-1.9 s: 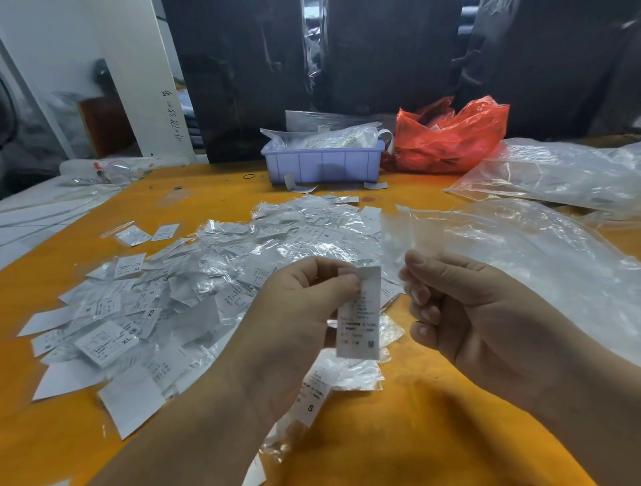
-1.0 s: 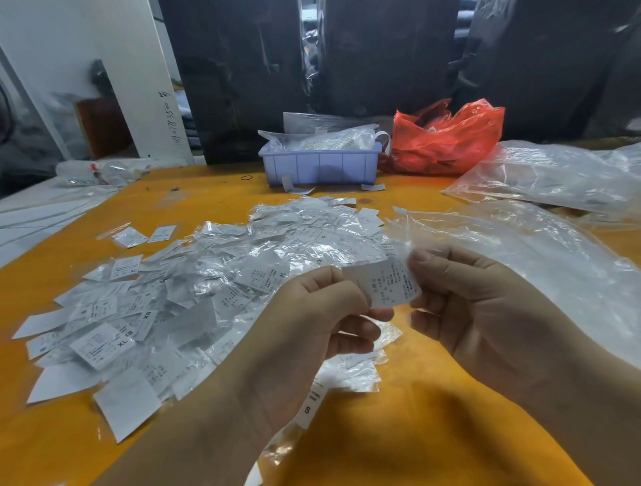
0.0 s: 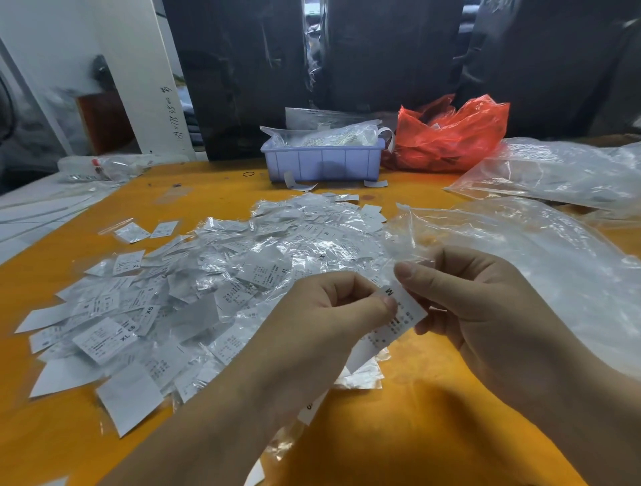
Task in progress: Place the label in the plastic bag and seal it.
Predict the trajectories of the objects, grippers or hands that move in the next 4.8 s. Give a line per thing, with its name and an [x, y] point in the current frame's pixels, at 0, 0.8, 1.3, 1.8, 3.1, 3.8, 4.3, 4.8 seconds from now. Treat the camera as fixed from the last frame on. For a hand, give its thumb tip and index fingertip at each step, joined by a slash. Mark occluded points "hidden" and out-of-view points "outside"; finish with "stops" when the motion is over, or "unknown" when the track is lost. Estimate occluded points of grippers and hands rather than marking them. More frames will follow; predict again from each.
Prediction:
white size M label: [385, 325] [383, 325] [385, 326] [373, 317] [381, 327] [380, 333] [366, 322] [383, 335]
small clear plastic bag: [393, 259] [393, 259] [394, 259] [392, 258] [391, 260] [387, 269] stops
left hand: [398, 298]/[401, 319] [398, 301]/[399, 321] [401, 304]/[403, 324] [386, 295]/[386, 316] [398, 306]/[396, 322] [399, 314]/[390, 333] [387, 301]/[380, 321] [399, 324]/[390, 341]
right hand: [404, 280]/[401, 297] [399, 281]/[409, 306] [402, 281]/[410, 302] [401, 287]/[398, 300] [398, 283]/[402, 309] [398, 277]/[397, 317] [385, 296]/[390, 317] [396, 275]/[393, 319]

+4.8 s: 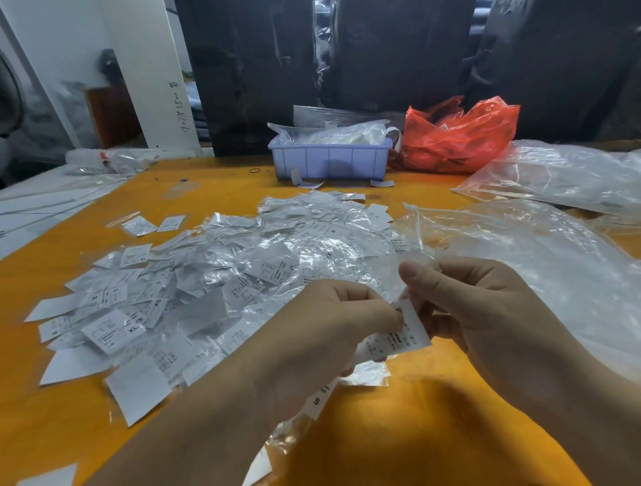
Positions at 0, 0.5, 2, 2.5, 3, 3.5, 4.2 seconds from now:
white size M label: [393, 333] [380, 322] [370, 324] [373, 317] [379, 320] [373, 316] [370, 304]
small clear plastic bag: [397, 269] [396, 263] [407, 273] stops
left hand: [410, 322]/[399, 339] [396, 313]/[394, 333] [387, 275]/[395, 269] [385, 279]/[392, 279] [391, 287]/[398, 301] [388, 278]/[391, 294] [377, 273]/[384, 285]
right hand: [408, 273]/[403, 317] [409, 272]/[386, 308] [383, 331]/[381, 330] [400, 305]/[391, 307] [398, 310]/[387, 312] [393, 318]/[386, 317] [384, 322]/[384, 316]

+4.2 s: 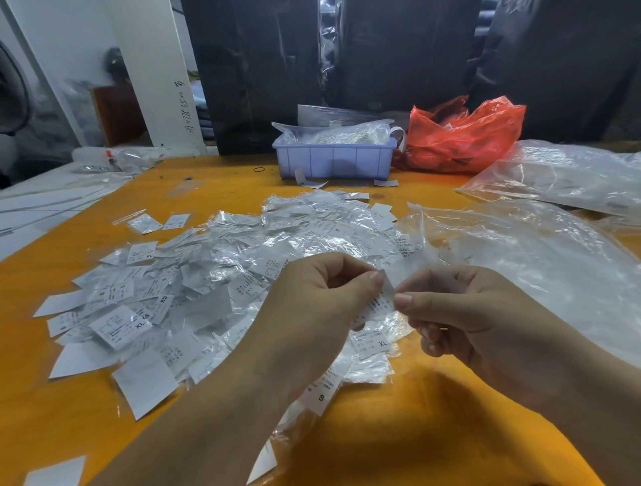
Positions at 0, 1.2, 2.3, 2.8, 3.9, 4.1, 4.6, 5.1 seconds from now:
white size M label: [375, 303] [375, 313] [376, 324] [380, 330] [383, 319] [386, 326] [391, 332] [386, 332]
left hand: [382, 272]/[388, 283] [394, 275]/[400, 286] [402, 291]/[406, 298] [408, 308]/[409, 306] [388, 291]/[405, 291] [400, 298]/[401, 272] [408, 302]/[409, 273] [410, 300]/[406, 274]
right hand: [389, 319]/[389, 314] [388, 319]/[391, 314] [385, 324]/[394, 326] [398, 325]/[413, 328] [412, 322]/[403, 323] [406, 325]/[404, 323] [411, 308]/[421, 334] [402, 323]/[416, 340]

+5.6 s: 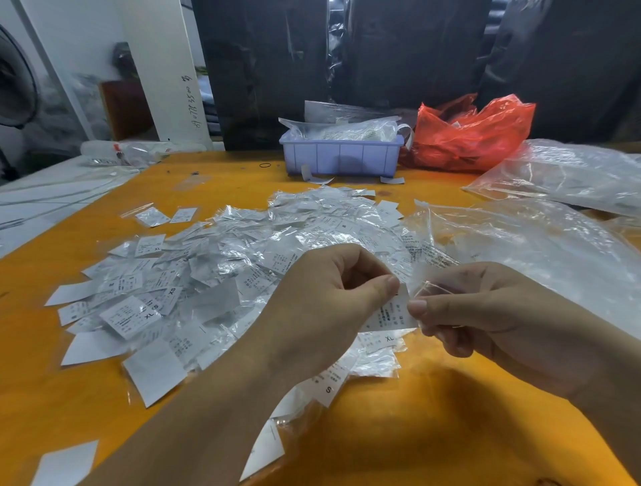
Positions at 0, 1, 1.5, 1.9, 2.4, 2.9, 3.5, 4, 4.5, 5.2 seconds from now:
white size M label: [387, 311] [390, 325] [388, 319] [382, 313] [384, 306] [391, 296] [425, 272] [434, 288] [412, 274] hidden
small clear plastic bag: [435, 279] [437, 279] [437, 280] [435, 284] [430, 284] [432, 277] [435, 270] [442, 287] [416, 271] hidden
left hand: [400, 279]/[401, 289] [405, 287]/[413, 299] [399, 280]/[408, 284] [391, 275]/[398, 278] [387, 270]/[389, 275] [391, 256]/[394, 271] [396, 280]/[397, 273] [405, 286]/[410, 284] [403, 270]/[381, 285] [326, 274]/[321, 260]
right hand: [407, 321]/[422, 335] [412, 322]/[417, 329] [407, 325]/[415, 331] [399, 338]/[408, 334] [397, 331]/[388, 325] [400, 314]/[396, 315] [391, 323]/[389, 283] [401, 345]/[377, 313] [417, 295]/[393, 286] [460, 271]/[454, 266]

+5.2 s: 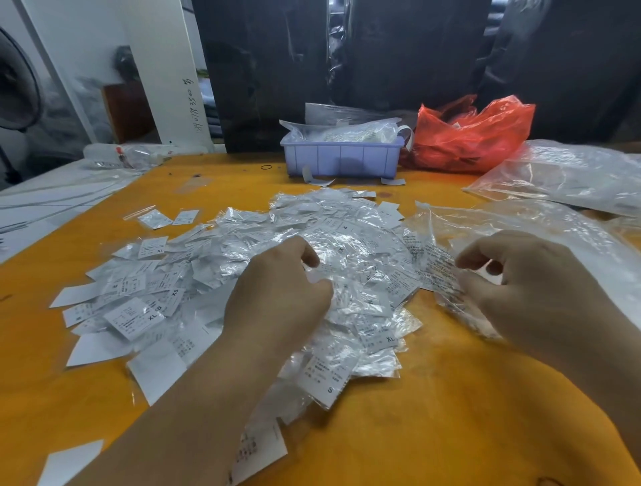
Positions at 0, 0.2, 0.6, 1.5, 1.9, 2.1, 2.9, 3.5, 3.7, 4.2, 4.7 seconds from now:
small clear plastic bag: hidden hidden hidden hidden hidden hidden [403, 312] [395, 322] [398, 323] [399, 326] [393, 327]
white printed label: hidden hidden hidden hidden hidden hidden hidden [438, 283] [438, 283] [431, 297] [424, 305]
large clear bag with printed warning: [559, 251] [559, 251] [559, 251] [559, 251] [559, 251] [559, 251] [559, 251] [595, 276] [592, 281] [586, 278] [586, 278]
left hand: [327, 275]/[322, 261] [334, 277]/[334, 250] [394, 319]/[396, 315] [405, 320]/[408, 301] [396, 308]/[409, 305] [390, 301]/[408, 300] [417, 279]/[404, 257] [398, 302]/[409, 302] [403, 307]/[413, 304] [403, 310]/[414, 306] [391, 306]/[414, 296]
right hand: [460, 271]/[454, 266] [462, 277]/[444, 281] [492, 287]/[464, 277] [477, 296]/[460, 286] [480, 294]/[459, 285] [473, 288]/[462, 280] [415, 298]/[388, 296] [447, 302]/[454, 302] [430, 317]/[442, 293] [421, 298]/[432, 293] [444, 304]/[440, 307]

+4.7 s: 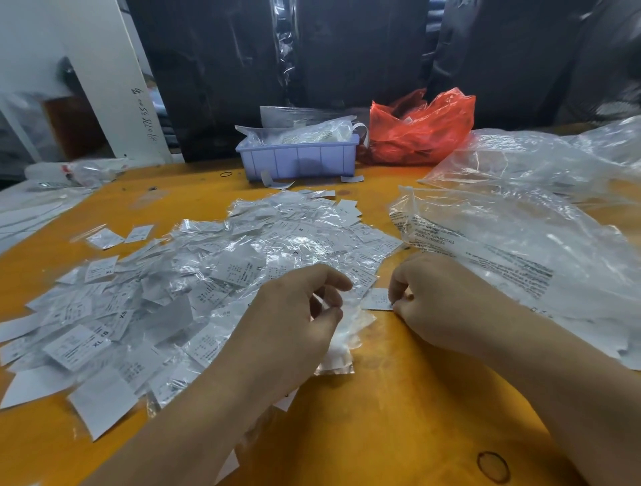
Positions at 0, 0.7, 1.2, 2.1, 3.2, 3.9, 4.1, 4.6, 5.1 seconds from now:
small clear plastic bag: [343, 325] [324, 287] [327, 277] [348, 279] [347, 260] [352, 264] [353, 262] [338, 259] [308, 245]
white printed label: [378, 299] [382, 269] [363, 265] hidden hidden hidden hidden [386, 236] [382, 240]
left hand: [340, 305]/[359, 293] [316, 266]/[316, 258] [311, 265]/[312, 252] [327, 274]/[329, 254] [338, 278]/[344, 288] [350, 282]/[345, 300] [349, 287]/[357, 298] [327, 272]/[328, 278] [317, 266]/[319, 268]
right hand: [396, 296]/[393, 299] [383, 282]/[389, 284] [367, 278]/[348, 252] [339, 301]/[342, 296] [357, 267]/[363, 293] [357, 270]/[357, 283] [356, 281]/[356, 285] [374, 250]/[366, 212] [369, 255]/[357, 245]

